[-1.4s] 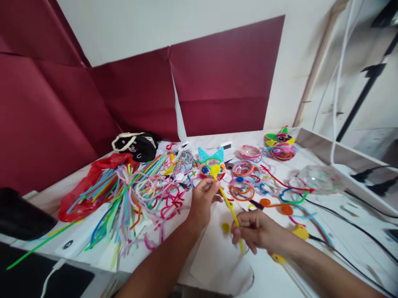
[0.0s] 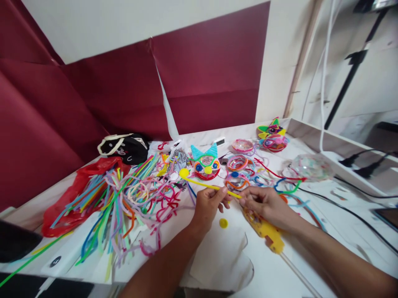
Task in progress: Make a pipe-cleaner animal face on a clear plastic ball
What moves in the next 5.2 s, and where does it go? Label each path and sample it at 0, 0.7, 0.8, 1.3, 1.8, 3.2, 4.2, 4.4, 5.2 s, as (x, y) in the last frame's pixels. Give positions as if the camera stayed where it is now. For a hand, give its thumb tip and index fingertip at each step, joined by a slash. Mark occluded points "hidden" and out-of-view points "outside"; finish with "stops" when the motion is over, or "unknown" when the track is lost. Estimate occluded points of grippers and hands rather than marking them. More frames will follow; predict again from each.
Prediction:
yellow pipe cleaner with coiled end: (210, 187) (209, 184) (209, 183) (206, 184) (202, 186) (207, 189) (205, 188) (202, 188) (201, 188)
left hand: (228, 188)/(230, 199) (220, 181)/(222, 193) (220, 181)/(222, 193) (220, 182)/(224, 194) (216, 181)/(221, 193) (220, 186)/(226, 197) stops
right hand: (238, 201)/(240, 205) (242, 200)/(241, 195) (243, 199)/(242, 195) (242, 197)/(240, 195) (237, 200)/(239, 196) (246, 195)/(247, 188) (247, 193)/(245, 189) (247, 192)/(245, 192) (244, 193)/(242, 195)

